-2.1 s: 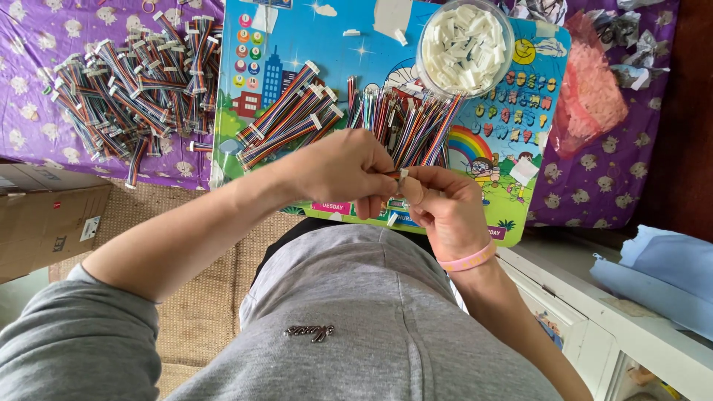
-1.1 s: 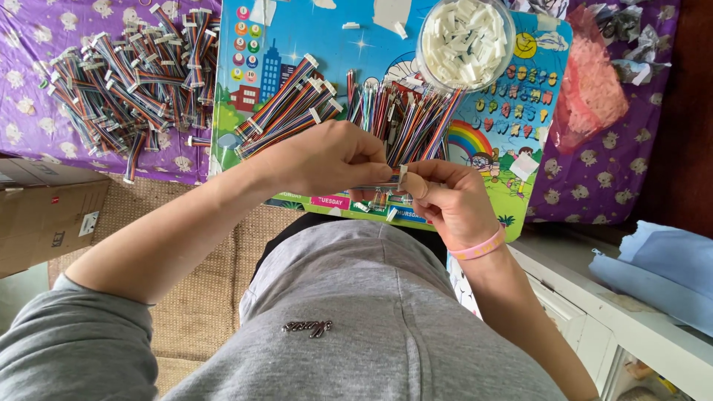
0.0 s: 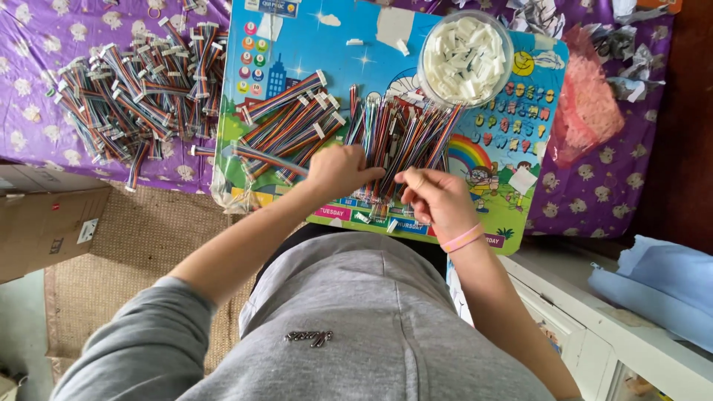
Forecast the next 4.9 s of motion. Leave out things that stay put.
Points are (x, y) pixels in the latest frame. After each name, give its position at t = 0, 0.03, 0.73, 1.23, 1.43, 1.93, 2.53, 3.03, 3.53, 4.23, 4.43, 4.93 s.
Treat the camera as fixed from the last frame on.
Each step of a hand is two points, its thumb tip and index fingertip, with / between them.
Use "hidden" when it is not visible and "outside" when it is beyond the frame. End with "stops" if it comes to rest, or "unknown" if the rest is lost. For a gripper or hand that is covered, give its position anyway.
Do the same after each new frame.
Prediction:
multicolored wire harness: hidden hidden (383, 147) (374, 139) (371, 148) (380, 199) (364, 187) (358, 201) (355, 204) (345, 202) stops
small white plastic connector: hidden hidden hidden hidden hidden hidden (437, 191) (409, 176) (414, 189) stops
left hand: (376, 169)/(357, 171) (378, 171)/(359, 172) (383, 162)/(384, 167) (385, 130)/(393, 139) (367, 87)/(380, 89) (430, 175)/(401, 197) (400, 159)/(400, 171) (402, 186)/(405, 196) (403, 200)/(405, 205) stops
right hand: (408, 172)/(400, 178) (404, 175)/(397, 181) (385, 189)/(376, 194) (389, 209)/(387, 212) (390, 221)/(385, 220) (420, 159)/(414, 150) (435, 174)/(425, 155) (417, 184)/(408, 156) (417, 196)/(406, 179) (422, 196)/(411, 177) stops

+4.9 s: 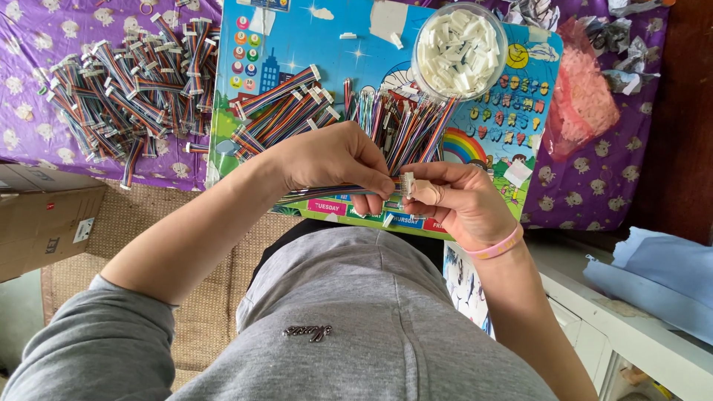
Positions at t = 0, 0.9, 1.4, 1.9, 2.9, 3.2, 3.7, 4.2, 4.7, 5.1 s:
multicolored wire harness: (339, 190) (340, 192) (336, 193) (339, 186) (331, 180) (327, 196) (286, 136) (272, 108) stops
multicolored wire harness: hidden hidden hidden hidden hidden hidden hidden (379, 155) (395, 131) (406, 113)
small white plastic connector: (408, 185) (410, 186) (405, 185) (402, 172) (401, 175) (403, 179) (330, 112) (293, 80) stops
left hand: (393, 194)/(394, 196) (393, 194)/(397, 201) (386, 191)/(386, 207) (395, 179)/(393, 200) (381, 157)/(377, 177) (379, 165)/(366, 186) (316, 100)/(321, 103) (375, 171)/(359, 179) (390, 154)/(389, 164) (405, 172)/(394, 193)
right hand: (417, 192)/(409, 172) (415, 191)/(412, 181) (409, 191)/(408, 181) (401, 181)/(402, 175) (409, 177)/(404, 173) (412, 179)/(406, 175) (424, 153)/(416, 150) (396, 180)/(393, 181) (409, 165)/(392, 193) (397, 188)/(396, 196)

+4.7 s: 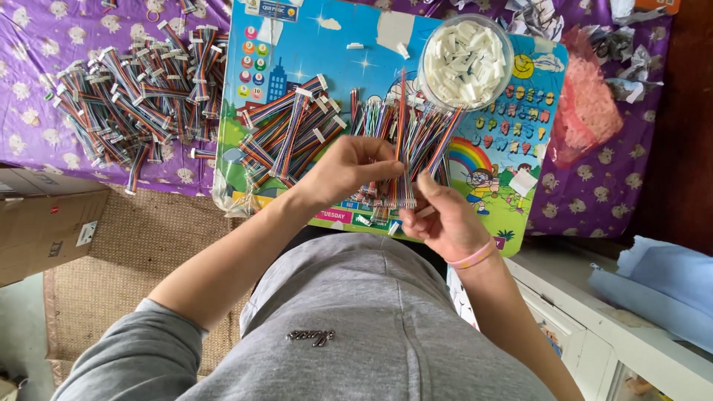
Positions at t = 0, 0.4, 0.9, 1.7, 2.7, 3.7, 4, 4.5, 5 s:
multicolored wire harness: (404, 143) (416, 125) (384, 141) (383, 204) (369, 196) (363, 224) (347, 211) stops
small white plastic connector: (424, 212) hidden hidden hidden (427, 176) (421, 221) (416, 200) stops
left hand: (400, 165)/(398, 175) (414, 183)/(403, 204) (384, 98)/(398, 105) (424, 177)/(421, 194) (413, 171)/(418, 180) (409, 234)/(415, 232) (399, 215)/(403, 214) stops
right hand: (418, 176)/(401, 204) (405, 199)/(404, 207) (402, 213)/(407, 224) (435, 155)/(421, 165) (447, 166)/(420, 145) (409, 197)/(400, 184) (428, 204)/(415, 191) (428, 206)/(417, 190) (429, 211)/(418, 196)

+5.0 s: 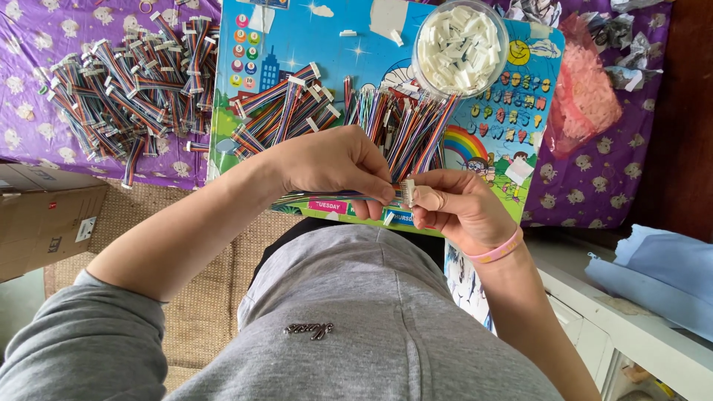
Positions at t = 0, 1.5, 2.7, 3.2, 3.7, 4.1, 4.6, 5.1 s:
multicolored wire harness: (338, 197) (339, 205) (360, 190) (272, 133) stops
multicolored wire harness: hidden hidden hidden hidden (370, 138) (386, 131) (394, 115) (404, 104)
small white plastic connector: (409, 192) (400, 193) (380, 179) (307, 108) stops
left hand: (390, 198)/(398, 200) (388, 195)/(383, 214) (373, 179)/(365, 194) (377, 165)/(348, 162) (370, 161)/(349, 164) (387, 144)/(376, 170) (398, 150)/(398, 164) (415, 158)/(409, 177)
right hand: (420, 197)/(410, 183) (398, 194)/(400, 185) (385, 186)/(384, 179) (388, 223)/(392, 221) (394, 189)/(394, 190) (386, 163)/(387, 178) (403, 173)/(395, 190) (399, 183)/(403, 201)

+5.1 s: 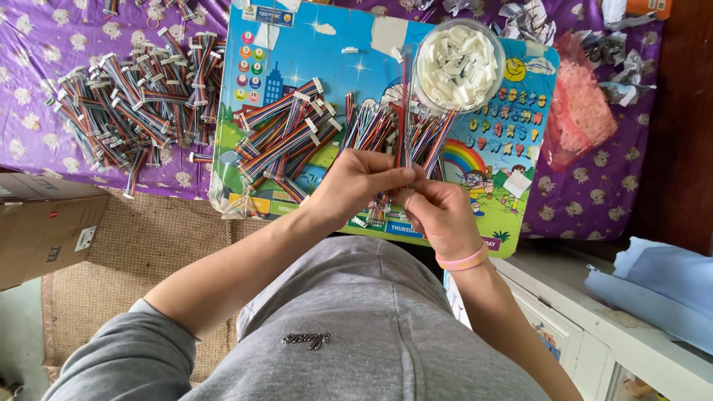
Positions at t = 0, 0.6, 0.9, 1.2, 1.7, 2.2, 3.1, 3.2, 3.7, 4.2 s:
multicolored wire harness: (404, 120) (380, 148) (379, 212) (376, 214) (377, 218) (376, 217) (372, 216) stops
left hand: (415, 172)/(409, 190) (384, 86)/(396, 92) (429, 172)/(421, 188) (424, 179)/(418, 195) (428, 186)/(404, 206) (423, 183)/(414, 196) (421, 184)/(411, 202) (421, 185)/(407, 203) (414, 186)/(406, 199) (411, 182)/(397, 196)
right hand: (400, 195)/(404, 214) (389, 218)/(390, 229) (430, 155)/(423, 160) (435, 153)/(426, 183) (427, 148)/(420, 165) (429, 138)/(449, 200) (418, 146)/(409, 160) (419, 143)/(406, 164) (420, 149)/(406, 159) (419, 147)/(410, 179)

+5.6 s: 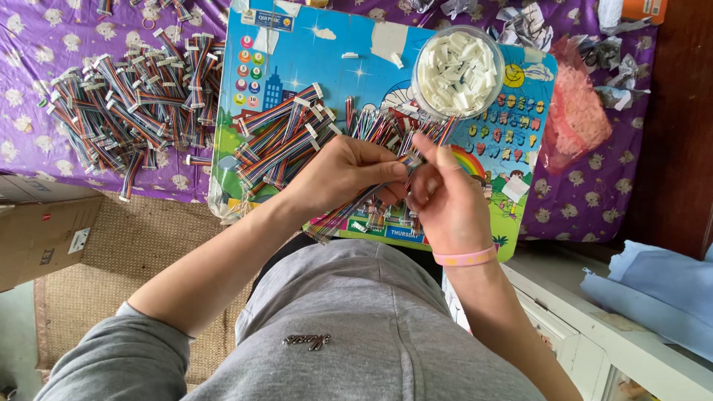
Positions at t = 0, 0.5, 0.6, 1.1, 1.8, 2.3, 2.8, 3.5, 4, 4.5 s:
multicolored wire harness: (360, 200) (342, 220) (343, 221) (348, 228) (343, 218) (343, 216) (341, 224) (340, 215) (384, 191) (301, 146)
small white plastic connector: hidden (405, 201) (406, 205) (412, 211) (415, 211) (416, 214) (410, 212) (403, 209) (405, 188) hidden
left hand: (406, 170)/(409, 184) (391, 213)/(394, 216) (392, 217)/(395, 220) (400, 222)/(403, 225) (402, 223)/(397, 228) (403, 225)/(403, 228) (400, 222)/(401, 230) (390, 217)/(389, 233) (392, 190)/(376, 201) (315, 153)/(308, 144)
right hand: (441, 149)/(412, 141) (404, 195)/(403, 178) (403, 196)/(400, 183) (407, 213)/(401, 201) (425, 215)/(413, 200) (428, 218)/(417, 204) (414, 218)/(411, 207) (401, 213)/(403, 207) (408, 196)/(406, 188) (351, 236)/(361, 226)

